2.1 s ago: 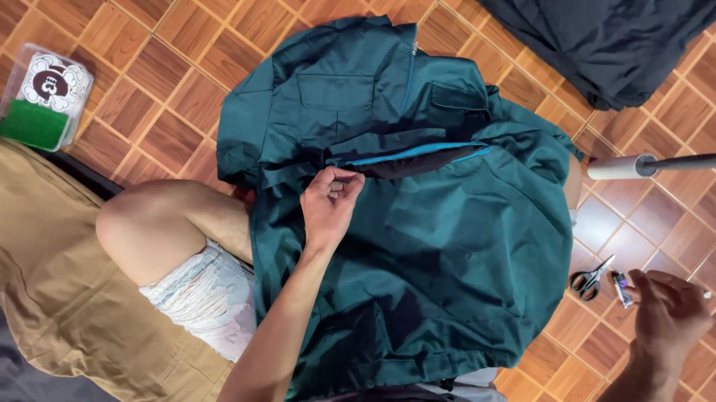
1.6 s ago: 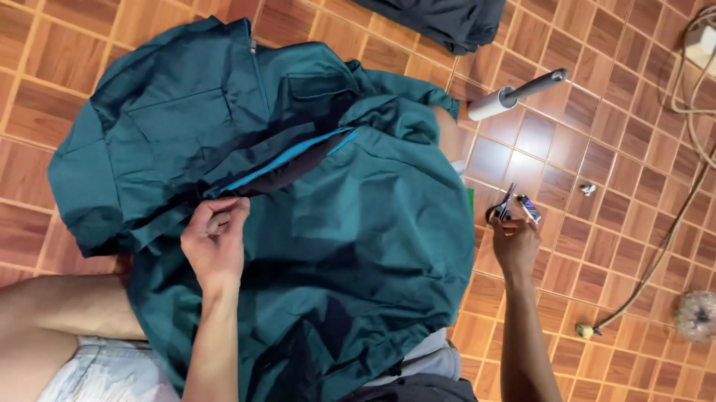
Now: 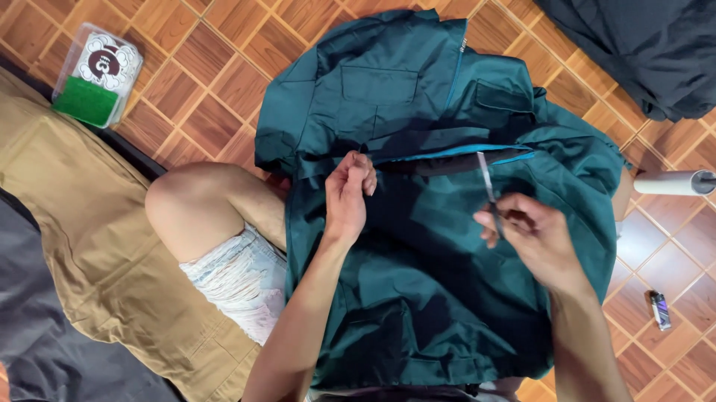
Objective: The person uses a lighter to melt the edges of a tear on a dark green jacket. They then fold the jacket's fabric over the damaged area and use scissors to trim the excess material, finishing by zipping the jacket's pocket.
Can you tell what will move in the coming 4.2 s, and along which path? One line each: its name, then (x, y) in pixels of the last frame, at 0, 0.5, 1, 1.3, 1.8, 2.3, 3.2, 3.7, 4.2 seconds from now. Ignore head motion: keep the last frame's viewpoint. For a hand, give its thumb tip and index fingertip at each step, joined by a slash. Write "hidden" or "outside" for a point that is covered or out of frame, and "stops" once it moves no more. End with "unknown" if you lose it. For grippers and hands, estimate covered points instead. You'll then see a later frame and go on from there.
small black-handled scissors: (491, 201) (687, 275) (557, 349) (555, 353) (559, 349) (625, 305) hidden hidden hidden
dark green jacket with blue zipper: (436, 207) (452, 196) (452, 196) (452, 196) (452, 196) (458, 217) (444, 214) (434, 204) (436, 206)
left hand: (363, 159)/(366, 176) (484, 208)/(475, 198) outside outside outside (405, 179)/(400, 156) (389, 151)/(391, 147) (385, 152)/(386, 150) (393, 163)/(394, 155)
right hand: (483, 220)/(492, 219) (670, 276)/(661, 287) (554, 344)/(564, 351) (550, 346)/(559, 351) (556, 348)/(563, 352) (625, 301)/(633, 317) (396, 193)/(395, 169) (396, 175)/(395, 176) (403, 174)/(403, 165)

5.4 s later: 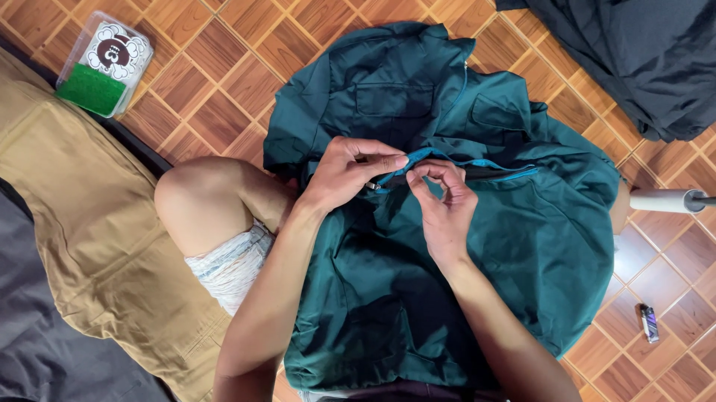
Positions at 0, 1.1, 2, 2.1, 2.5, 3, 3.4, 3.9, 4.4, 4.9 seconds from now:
small black-handled scissors: hidden hidden hidden hidden hidden hidden hidden (594, 311) (530, 238) (481, 204)
dark green jacket with blue zipper: (439, 210) (440, 210) (443, 208) (444, 208) (441, 208) (443, 207) (442, 211) (459, 215) (461, 219) (444, 219)
left hand: (404, 164)/(406, 157) (400, 155)/(404, 146) (395, 159)/(402, 168) (408, 165)/(402, 173) (421, 172)/(413, 175) (415, 174)/(417, 173) (420, 175)/(417, 168) (427, 176)/(426, 169) (430, 178)/(428, 175) (423, 178)/(420, 178)
right hand: (407, 172)/(411, 172) (400, 176)/(415, 179) (396, 185)/(418, 198) (395, 187)/(415, 200) (401, 190)/(416, 203) (423, 210)/(443, 205) (625, 287)/(637, 288) (591, 311)/(594, 304) (543, 261)/(543, 243) (482, 228)/(509, 227)

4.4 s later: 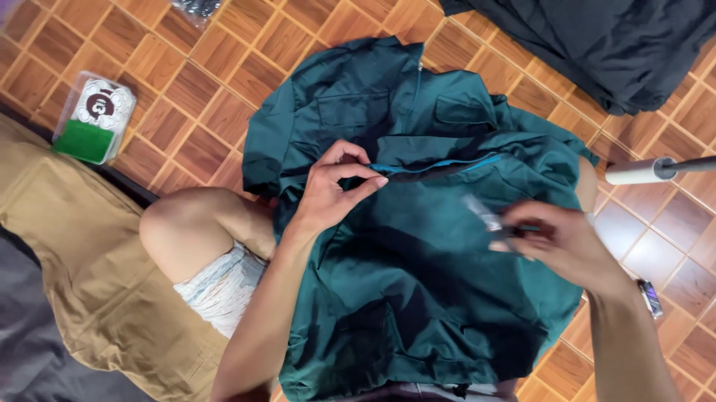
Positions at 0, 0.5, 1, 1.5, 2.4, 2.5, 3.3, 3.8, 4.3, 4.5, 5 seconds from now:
small black-handled scissors: (494, 226) (437, 198) (426, 190) (428, 188) (428, 188) (428, 187) (443, 201) (398, 205) (377, 199) (373, 196) (372, 182)
dark green jacket with blue zipper: (416, 214) (401, 217) stops
left hand: (384, 180)/(382, 177) (376, 181)/(374, 181) (375, 181)/(374, 182) (374, 181)/(372, 183) (373, 179)/(372, 182) (373, 180)/(372, 183) (372, 181)/(370, 178) (357, 157)/(360, 157) (346, 153)/(349, 152) (343, 154)/(346, 153) (329, 151)/(333, 155)
right hand: (509, 246)/(507, 228) (439, 221)/(466, 217) (429, 210)/(452, 210) (430, 212)/(459, 206) (432, 210)/(460, 206) (431, 208)/(459, 204) (443, 225)/(481, 217) (394, 228)/(418, 229) (384, 223)/(407, 208) (379, 219)/(402, 205) (378, 205)/(401, 190)

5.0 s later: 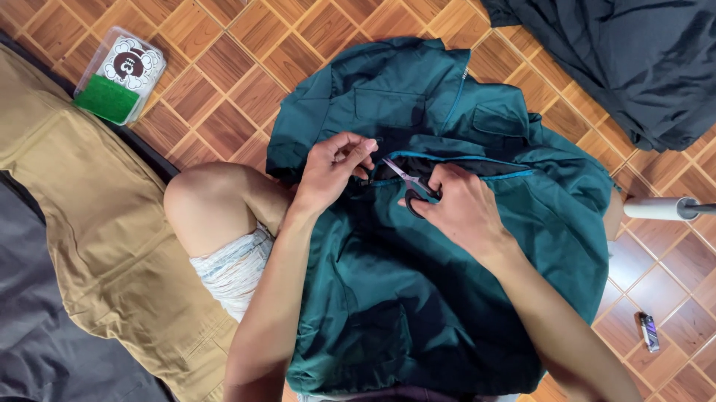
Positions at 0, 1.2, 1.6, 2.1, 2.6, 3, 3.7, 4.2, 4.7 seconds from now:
small black-handled scissors: (408, 181) (400, 139) (413, 131) (412, 131) (416, 122) (407, 122) (396, 185) (401, 193) (412, 189)
left hand: (372, 144)/(374, 149) (381, 182)/(384, 168) (379, 183)/(385, 161) (381, 173)/(381, 167) (378, 165)/(374, 160) (383, 169)/(380, 164) (384, 162)/(381, 159) stops
right hand: (411, 205)/(438, 193) (395, 164)/(413, 152) (397, 163)/(415, 154) (396, 161)/(417, 154) (397, 146)/(419, 141) (394, 149)/(415, 140) (391, 172)/(409, 184) (393, 168)/(409, 187) (398, 166)/(413, 181)

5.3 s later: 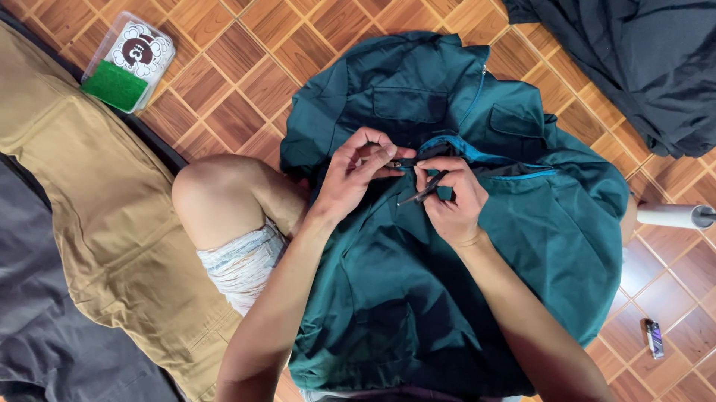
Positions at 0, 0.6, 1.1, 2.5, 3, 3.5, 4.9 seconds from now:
small black-handled scissors: (424, 193) (439, 169) (429, 171) (702, 282) (552, 370) (550, 369) (561, 360)
dark green jacket with blue zipper: (449, 213) (448, 214) (448, 213) (458, 214) (458, 214) (458, 214) (464, 220)
left hand: (395, 148)/(394, 149) (395, 147)/(395, 145) (399, 149)/(398, 147) (479, 207)/(476, 197) (706, 342)/(708, 341) (677, 348)/(681, 350) (462, 122)/(454, 124)
right hand: (416, 163)/(430, 183) (448, 191)/(476, 176) (442, 192)/(465, 180) (674, 280)/(698, 305) (549, 356)/(558, 370) (550, 356)/(559, 365) (566, 368)/(586, 361)

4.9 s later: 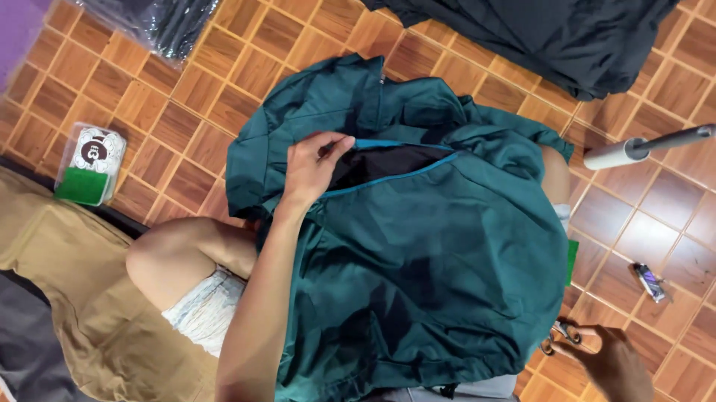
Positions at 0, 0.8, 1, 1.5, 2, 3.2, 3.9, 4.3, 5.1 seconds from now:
dark green jacket with blue zipper: (397, 223) (394, 222) (393, 223) (400, 224) (400, 228) (395, 223) (384, 223) (382, 222) (391, 220)
left hand: (352, 140)/(352, 142) (332, 169)/(332, 152) (327, 156)/(324, 147) (346, 202)/(338, 185) (344, 238)/(339, 222) (337, 226)/(338, 226) (338, 230)/(340, 225) (338, 229)/(340, 226) (333, 223)/(335, 227)
right hand: (558, 341)/(579, 328) (414, 142)/(409, 143) (405, 165)/(402, 165) (422, 186)/(430, 192) (444, 215)/(450, 225) (449, 209)/(450, 205) (448, 183)/(472, 188) (472, 185)/(464, 187) (478, 191)/(473, 192)

